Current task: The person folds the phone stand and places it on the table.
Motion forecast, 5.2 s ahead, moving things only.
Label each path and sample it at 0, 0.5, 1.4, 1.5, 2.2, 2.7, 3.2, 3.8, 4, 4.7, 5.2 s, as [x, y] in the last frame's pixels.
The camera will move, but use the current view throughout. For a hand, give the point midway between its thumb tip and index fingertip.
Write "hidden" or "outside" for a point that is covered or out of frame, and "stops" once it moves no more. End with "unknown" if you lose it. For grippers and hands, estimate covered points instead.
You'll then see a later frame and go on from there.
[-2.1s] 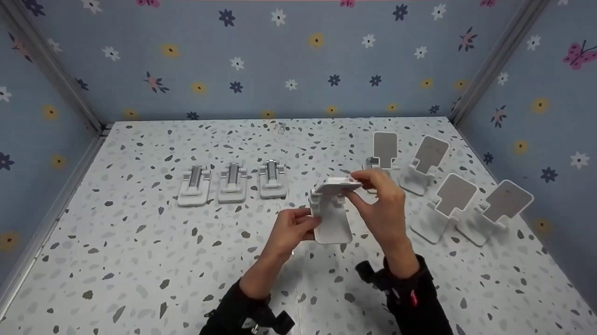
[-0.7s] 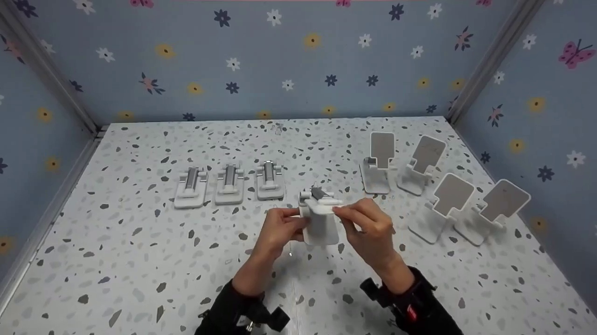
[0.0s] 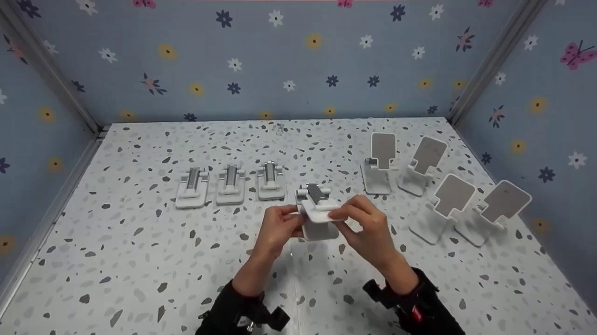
white folding phone stand: [318, 212] [320, 212] [318, 208] [319, 207] [321, 204] [319, 201] [299, 193] [208, 180] [178, 180] [152, 195] [154, 191]
white folding phone stand: [381, 164] [381, 164] [381, 164] [381, 164] [381, 164] [381, 164] [381, 164] [381, 164] [381, 164] [380, 164] [367, 169]
left hand: [298, 209] [298, 208] [296, 201] [295, 199] [300, 200] [299, 202] [277, 192] [186, 178] [154, 180] [128, 195] [128, 190]
right hand: [325, 213] [341, 184] [323, 193] [324, 193] [326, 192] [324, 196] [336, 169] [383, 138] [384, 141] [381, 146] [371, 150]

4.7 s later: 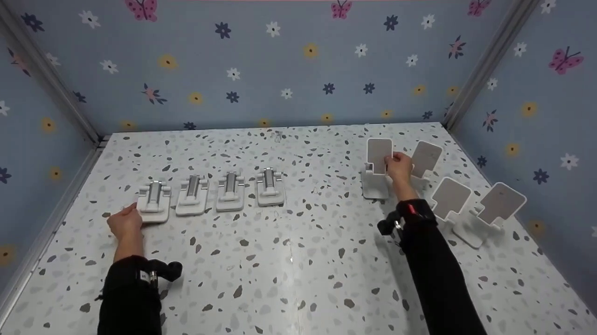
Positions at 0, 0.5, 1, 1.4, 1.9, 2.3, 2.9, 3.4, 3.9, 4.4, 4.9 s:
white folding phone stand: [377, 168] [364, 173] [350, 173] [337, 180] [323, 194] [321, 198] [322, 203] [322, 204] [322, 207] [320, 210] [317, 215]
left hand: [128, 204] [129, 199] [145, 179] [238, 180] [293, 207] [304, 217] [307, 221] stops
right hand: [378, 152] [368, 155] [355, 157] [346, 164] [333, 179] [328, 184] [324, 189] [324, 184] [330, 166] [324, 174] [321, 190]

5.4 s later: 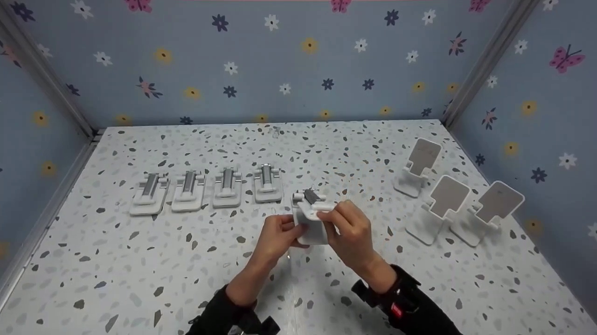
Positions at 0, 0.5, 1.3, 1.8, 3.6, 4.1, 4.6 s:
white folding phone stand: [312, 216] [312, 214] [311, 211] [312, 211] [270, 237] [271, 236] [263, 233]
left hand: [301, 218] [299, 214] [293, 209] [296, 207] [253, 235] [253, 236] [247, 230]
right hand: [315, 208] [318, 199] [314, 195] [316, 197] [452, 179] [445, 192] [431, 189]

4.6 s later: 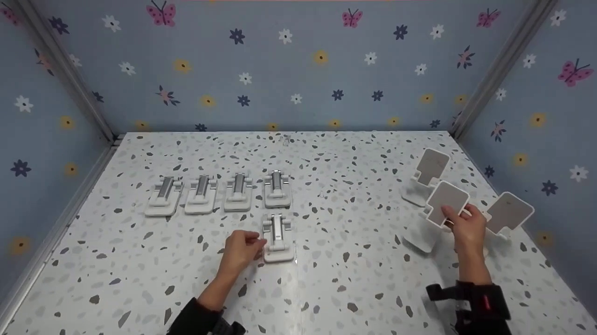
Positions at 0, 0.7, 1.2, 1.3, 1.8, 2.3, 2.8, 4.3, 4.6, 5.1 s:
white folding phone stand: [438, 216] [352, 208] [338, 208] [338, 210] [342, 213] [340, 213] [337, 217] [327, 222] stops
left hand: [257, 233] [313, 221] [316, 225] [317, 227] [321, 230] [323, 231] [323, 232] [315, 224] stops
right hand: [438, 199] [355, 189] [340, 191] [342, 194] [345, 196] [340, 189] [340, 188] [334, 204] [336, 215] [348, 203]

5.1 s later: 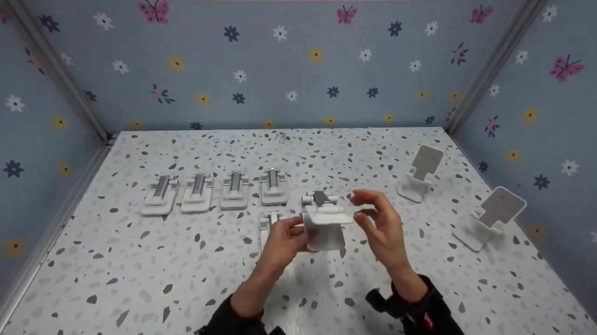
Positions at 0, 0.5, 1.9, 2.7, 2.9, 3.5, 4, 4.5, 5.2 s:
white folding phone stand: [325, 221] [324, 218] [324, 216] [281, 228] [264, 230] [235, 238] stops
white folding phone stand: [422, 173] [422, 173] [422, 173] [422, 173] [422, 173] [422, 172] [420, 173] [406, 165] [361, 175]
left hand: [308, 221] [304, 220] [304, 218] [261, 228] [244, 232] [216, 241] [214, 243] [212, 245] [270, 217]
right hand: [344, 199] [337, 202] [329, 214] [379, 167] [407, 154] [423, 165] [417, 168] [404, 157] [361, 165]

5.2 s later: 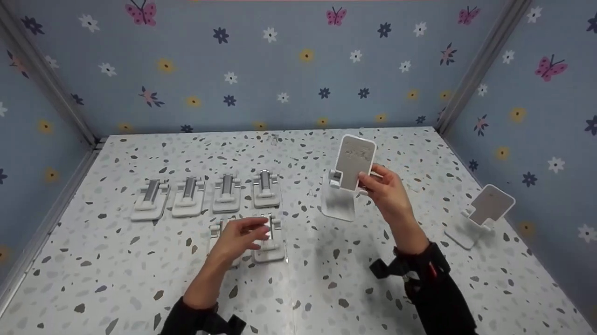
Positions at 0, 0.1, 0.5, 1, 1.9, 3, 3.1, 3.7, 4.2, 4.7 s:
white folding phone stand: [349, 177] [344, 182] [331, 191] [327, 196] [328, 202] [324, 201] [324, 201] [322, 208] [321, 214] [316, 213]
left hand: [262, 220] [275, 219] [303, 216] [310, 224] [311, 227] [310, 225] [311, 225] [311, 228] [309, 229] [306, 224]
right hand: [352, 166] [347, 170] [336, 181] [328, 186] [328, 186] [332, 167] [329, 167] [326, 176] [331, 190] [318, 213]

